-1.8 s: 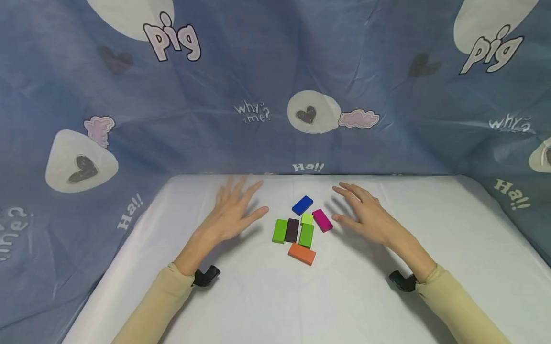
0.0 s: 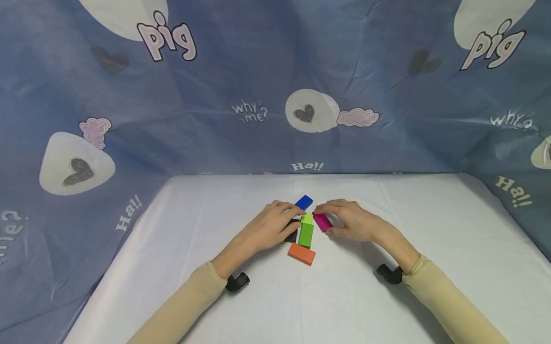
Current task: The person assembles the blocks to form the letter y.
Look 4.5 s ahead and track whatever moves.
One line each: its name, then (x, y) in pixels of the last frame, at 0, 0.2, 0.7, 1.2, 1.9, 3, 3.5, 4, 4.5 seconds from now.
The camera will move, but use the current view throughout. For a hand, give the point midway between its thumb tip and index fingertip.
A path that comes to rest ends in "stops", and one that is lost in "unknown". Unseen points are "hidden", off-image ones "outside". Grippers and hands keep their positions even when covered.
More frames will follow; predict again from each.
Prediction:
magenta rectangular block: (323, 222) (323, 222) (324, 221) (325, 220) (331, 219) (331, 217) (336, 215) (344, 209) (348, 207)
left hand: (297, 220) (299, 219) (306, 232) (306, 240) (307, 241) (302, 239) (305, 239) (308, 240) (311, 241)
right hand: (315, 223) (315, 223) (318, 222) (319, 222) (323, 220) (326, 218) (330, 216) (338, 210) (344, 207)

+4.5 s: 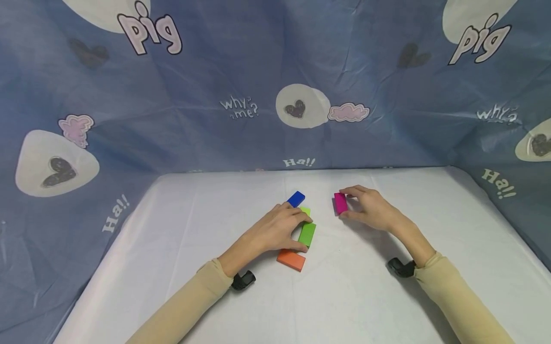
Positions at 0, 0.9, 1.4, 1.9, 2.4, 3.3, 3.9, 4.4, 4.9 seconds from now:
magenta rectangular block: (340, 203) (347, 202) (348, 201) (349, 200) (352, 195) stops
green rectangular block: (307, 234) (318, 226) (323, 219) (327, 216) (332, 218) (329, 216) (330, 216) (336, 213) (342, 212)
left hand: (304, 237) (315, 227) (320, 221) (324, 218) (329, 220) (325, 218) (327, 217) (333, 214) (338, 213)
right hand: (336, 203) (343, 202) (344, 202) (345, 200) (348, 195) (348, 190) stops

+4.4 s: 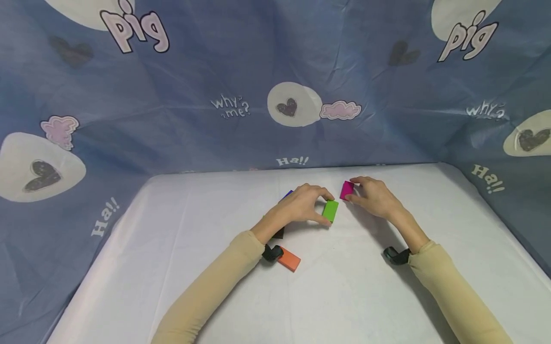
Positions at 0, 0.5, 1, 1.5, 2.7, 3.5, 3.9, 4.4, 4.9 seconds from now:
green rectangular block: (330, 211) (335, 210) (338, 209) (342, 209) stops
left hand: (327, 212) (332, 212) (335, 211) (338, 211) (340, 209) (340, 209) (335, 209) (330, 204) (313, 197)

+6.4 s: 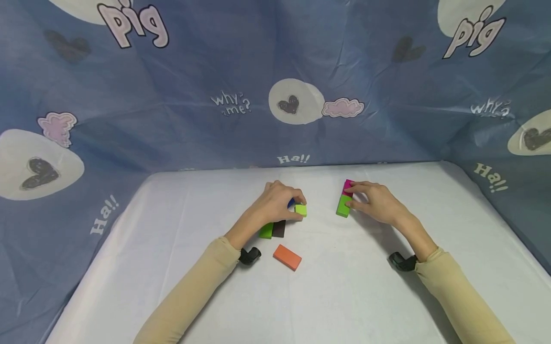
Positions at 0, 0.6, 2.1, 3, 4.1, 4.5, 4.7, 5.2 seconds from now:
small lime-yellow cube: (300, 210) (308, 209) (337, 220) (341, 221) stops
left hand: (298, 212) (306, 211) (334, 223) (337, 224) stops

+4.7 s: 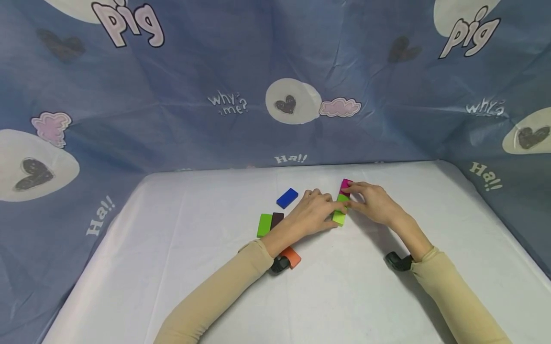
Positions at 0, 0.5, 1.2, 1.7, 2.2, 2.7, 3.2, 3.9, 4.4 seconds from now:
left hand: (337, 219) (336, 220) (321, 208) (302, 194) (288, 194) (285, 198) stops
right hand: (339, 197) (340, 197) (339, 197) (339, 197) (339, 197) (330, 197) (308, 213) (305, 220) (306, 219)

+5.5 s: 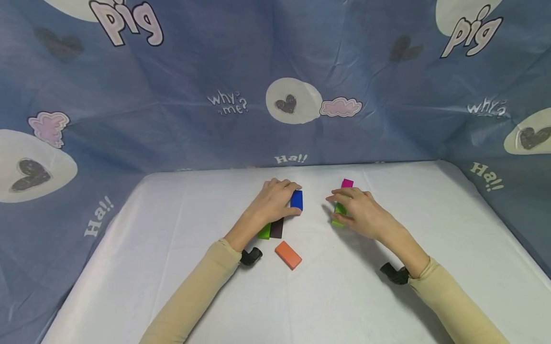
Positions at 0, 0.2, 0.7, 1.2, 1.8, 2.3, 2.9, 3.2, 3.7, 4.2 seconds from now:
blue rectangular block: (296, 200) (299, 200) (302, 201) (306, 201) (309, 202) (311, 202) (321, 206) (323, 207) stops
left hand: (296, 199) (297, 199) (301, 200) (305, 202) (308, 203) (307, 203) (314, 204) (317, 206) stops
right hand: (325, 209) (327, 211) (333, 216) stops

